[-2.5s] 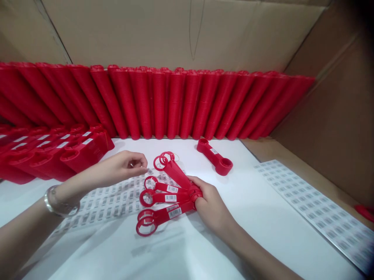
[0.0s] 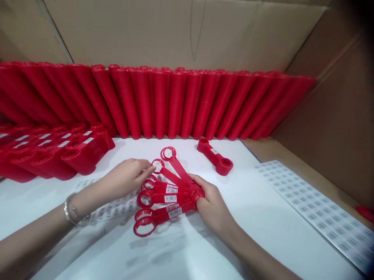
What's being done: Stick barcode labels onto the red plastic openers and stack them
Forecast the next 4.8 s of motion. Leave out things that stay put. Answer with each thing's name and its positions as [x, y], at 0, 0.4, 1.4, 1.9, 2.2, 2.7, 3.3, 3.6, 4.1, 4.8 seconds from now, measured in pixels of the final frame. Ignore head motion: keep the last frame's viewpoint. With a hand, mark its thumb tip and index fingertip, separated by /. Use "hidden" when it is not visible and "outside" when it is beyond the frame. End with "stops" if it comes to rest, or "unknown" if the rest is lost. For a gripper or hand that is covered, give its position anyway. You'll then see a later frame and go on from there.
bunch of red plastic openers: [174, 195] [172, 198] [175, 198] [174, 198] [173, 200] [172, 203] stops
barcode label sheet: [122, 199] [123, 196] [118, 192] [118, 192] [118, 192] [118, 192] [118, 192] [118, 192] [133, 190] [146, 191]
small barcode label: hidden hidden [174, 181] [175, 180] [174, 180] [171, 182] [169, 185] [164, 195] stops
left hand: [154, 169]/[149, 178] [147, 171]/[146, 174] [173, 177]/[167, 184] [173, 178]/[168, 184] [171, 178]/[167, 184] [173, 181]/[159, 166] [172, 184]/[158, 183] [155, 173]/[152, 179] [149, 171]/[145, 168] [167, 176]/[160, 183]

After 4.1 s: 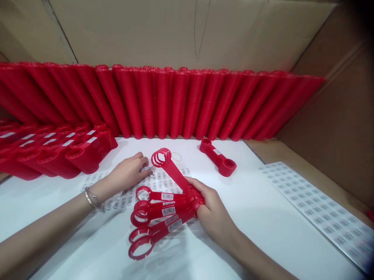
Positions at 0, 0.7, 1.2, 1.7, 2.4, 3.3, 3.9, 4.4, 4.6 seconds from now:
barcode label sheet: [136, 189] [149, 191] [149, 191] [149, 191] [149, 191] [152, 187] stops
small barcode label: hidden [168, 178] [175, 181] [173, 181] [174, 180] [167, 195] [170, 190] [168, 194] [167, 195]
small barcode label: hidden hidden hidden hidden hidden hidden [156, 169] [175, 180] [175, 180]
left hand: [151, 170]/[147, 168] [170, 176]/[163, 183] [175, 177]/[169, 184] [175, 183]/[164, 180] [153, 161]/[157, 152] [156, 171]/[156, 171] [157, 168]/[152, 174] [174, 176]/[169, 184] [173, 176]/[169, 183]
right hand: [194, 204]/[175, 174] [195, 203]/[175, 177] [195, 207]/[173, 178] [194, 210]/[170, 180] [194, 207]/[173, 178] [194, 206]/[173, 179] [195, 203]/[175, 177] [193, 206]/[173, 178] [192, 207]/[172, 178]

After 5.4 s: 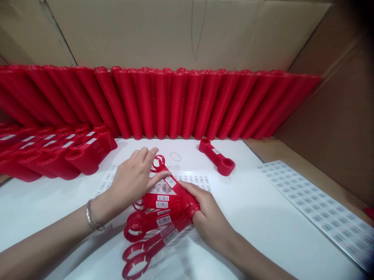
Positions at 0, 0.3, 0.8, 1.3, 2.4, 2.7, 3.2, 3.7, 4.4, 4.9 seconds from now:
bunch of red plastic openers: [167, 214] [171, 208] [172, 203] [170, 209] [168, 213] [168, 213] [167, 214] [167, 212] [155, 219] [153, 238]
small barcode label: [171, 181] [174, 179] [170, 188] [168, 192] [164, 197] [164, 197] [165, 196] hidden hidden hidden
left hand: [169, 171]/[157, 152] [153, 161]/[156, 154] [157, 169]/[151, 178] [155, 170]/[155, 171] [172, 175]/[167, 183] [171, 175]/[167, 183] [171, 175]/[167, 183] [172, 185]/[164, 169] [139, 222]/[149, 209] [134, 250]/[142, 223]
right hand: [190, 210]/[166, 181] [195, 206]/[172, 177] [195, 201]/[176, 175] [193, 205]/[171, 178] [190, 208]/[167, 184] [191, 209]/[167, 185] [191, 209]/[167, 184] [188, 205]/[166, 183] [180, 212]/[170, 203] [178, 264]/[161, 224]

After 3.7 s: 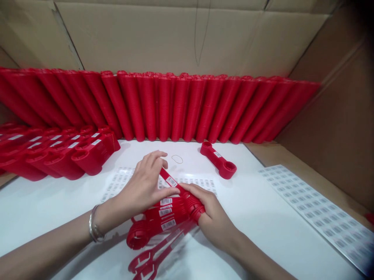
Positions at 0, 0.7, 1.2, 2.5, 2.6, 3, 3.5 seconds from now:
bunch of red plastic openers: [171, 213] [158, 220] [156, 238] hidden hidden [188, 150] [172, 153]
short stack of labeled red openers: [218, 159] [218, 159] [218, 159] hidden hidden [191, 158] [179, 158]
thin rubber band: [177, 159] [177, 159] [177, 159] [180, 159] [180, 159] [167, 143] [174, 137]
left hand: [175, 187]/[167, 171] [143, 222]/[152, 210] [138, 250]/[145, 223] [180, 162]/[182, 157] [180, 161]/[182, 157] [166, 133]/[168, 134] [167, 131]/[172, 127]
right hand: [191, 207]/[170, 184] [183, 213]/[173, 204] [181, 265]/[165, 225] unknown

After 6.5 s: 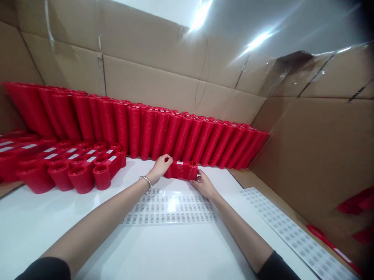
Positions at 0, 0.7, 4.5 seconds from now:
bunch of red plastic openers: [181, 169] [132, 163] hidden
short stack of labeled red openers: [180, 176] [127, 176] hidden
left hand: [175, 160]/[174, 157] [131, 168]/[138, 161] outside
right hand: [191, 181]/[191, 171] [131, 161]/[132, 158] unknown

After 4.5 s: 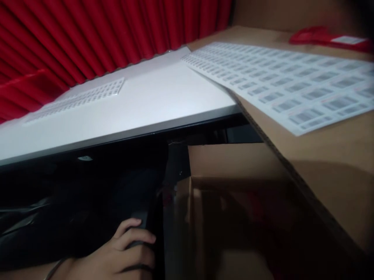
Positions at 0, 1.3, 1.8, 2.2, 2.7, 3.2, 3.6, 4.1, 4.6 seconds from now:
stack of red plastic openers: hidden hidden hidden hidden [56, 61] [70, 67] stops
left hand: outside [129, 278]/outside outside unknown

